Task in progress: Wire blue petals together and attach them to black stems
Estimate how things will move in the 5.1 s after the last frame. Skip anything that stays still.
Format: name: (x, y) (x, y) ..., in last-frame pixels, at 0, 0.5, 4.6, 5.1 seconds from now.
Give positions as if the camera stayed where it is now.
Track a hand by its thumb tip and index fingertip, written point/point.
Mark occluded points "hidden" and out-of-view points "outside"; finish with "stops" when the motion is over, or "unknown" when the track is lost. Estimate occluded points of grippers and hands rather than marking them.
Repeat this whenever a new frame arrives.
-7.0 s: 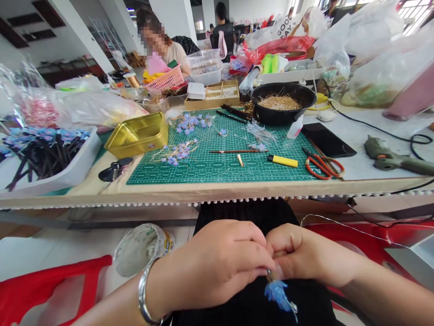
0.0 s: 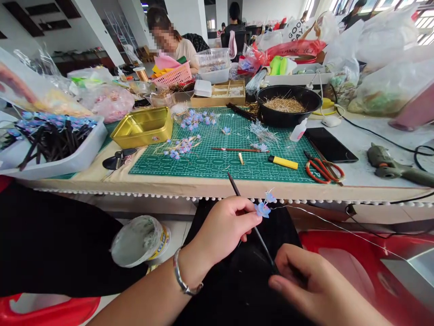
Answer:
blue flower sprig: (264, 207) (268, 210) (256, 200) (273, 207)
black stem stick: (254, 225) (259, 229) (246, 212) (260, 214)
green hot glue gun: (392, 167) (392, 167) outside (375, 164)
left hand: (263, 217)/(259, 223) (270, 221)/(268, 224) (257, 210)/(253, 217) (276, 219)/(270, 225)
right hand: (266, 277)/(287, 284) (264, 251)/(260, 278) (406, 162)/(430, 166) (338, 190)/(320, 178)

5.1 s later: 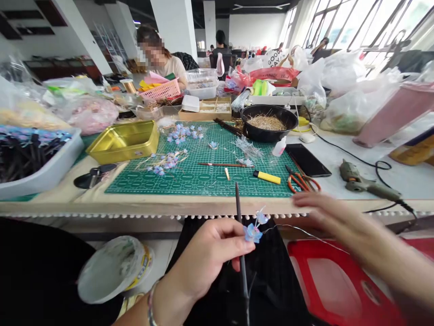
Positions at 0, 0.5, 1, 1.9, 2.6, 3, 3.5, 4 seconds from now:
blue flower sprig: (254, 231) (253, 248) (251, 246) (252, 274) (242, 294) (244, 296) (247, 299) (249, 296)
black stem stick: (241, 240) (233, 260) (230, 267) (231, 262) (231, 260) (229, 260) (231, 260) (232, 256)
left hand: (257, 245)/(252, 251) (257, 260)/(244, 268) (255, 254)/(241, 261) (232, 240)/(220, 234) (232, 243)/(220, 235) (231, 244)/(219, 235) (234, 244)/(221, 235) (235, 242)/(221, 235)
right hand: (314, 209)/(298, 196) (254, 245)/(255, 257) (251, 245)/(254, 260) (250, 263)/(258, 289) (238, 282)/(251, 313) (238, 283)/(251, 313) (238, 287)/(255, 313) (239, 288)/(253, 311)

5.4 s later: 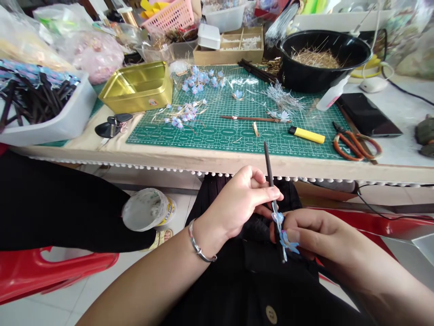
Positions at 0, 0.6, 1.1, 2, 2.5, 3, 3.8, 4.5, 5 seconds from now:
blue flower sprig: (287, 240) (310, 210) (354, 224) (347, 216) (328, 202) (329, 211) (297, 243) (296, 202) (309, 220)
black stem stick: (275, 202) (316, 167) (425, 159) (410, 162) (424, 156) outside (282, 207) (271, 218) (290, 213)
left hand: (282, 190)/(264, 183) (290, 201)/(283, 198) (325, 231)/(319, 236) (322, 219)/(313, 228) (346, 213)/(306, 211) (352, 224)/(306, 218) (300, 225)/(320, 208) (290, 199)/(285, 208) (315, 220)/(308, 217)
right hand: (279, 229)/(288, 250) (308, 204)/(303, 220) unknown

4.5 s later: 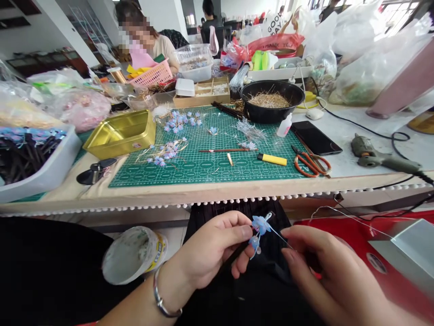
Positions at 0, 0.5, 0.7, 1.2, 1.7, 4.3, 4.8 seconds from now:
blue flower sprig: (260, 228) (267, 245) (275, 255) (272, 257) (249, 234) hidden (322, 187)
black stem stick: (241, 248) (253, 241) (259, 250) (256, 251) hidden hidden (345, 188)
left hand: (254, 226)/(253, 235) (268, 246)/(270, 242) (270, 257)/(277, 247) (271, 256)/(275, 252) (247, 231)/(250, 235) (289, 103)/(288, 109) (340, 190)/(333, 198)
right hand: (289, 252)/(281, 235) (302, 235)/(287, 225) (292, 243)/(278, 241) (305, 239)/(301, 249) unknown

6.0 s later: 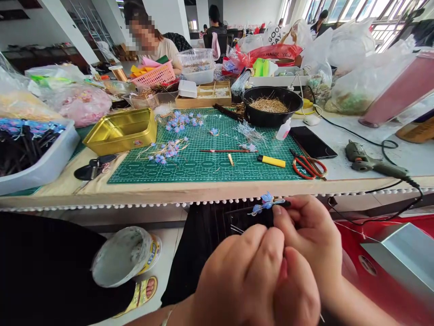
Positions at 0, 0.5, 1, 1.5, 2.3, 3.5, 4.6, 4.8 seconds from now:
blue flower sprig: (265, 203) (287, 229) (296, 267) (290, 250) (293, 264) (276, 236) (268, 228) (265, 225)
black stem stick: (282, 205) (300, 219) (294, 247) (285, 240) (299, 250) (284, 226) (258, 244) (254, 243)
thin silver wire piece: (237, 229) (259, 231) (283, 233) (281, 222) hidden hidden (285, 213) (280, 212)
left hand: (268, 260)/(281, 266) (235, 201)/(237, 212) (282, 233)/(278, 246) (275, 220)/(281, 246) (290, 235)/(290, 253) (278, 229)/(278, 235) (270, 226)/(277, 240) (266, 223)/(273, 236)
right hand: (277, 208)/(282, 210) (292, 222)/(287, 221) (297, 249)/(288, 245) (292, 237)/(286, 234) (290, 244)/(286, 239) (286, 222)/(283, 230) (282, 226)/(280, 236) (282, 234)/(278, 236)

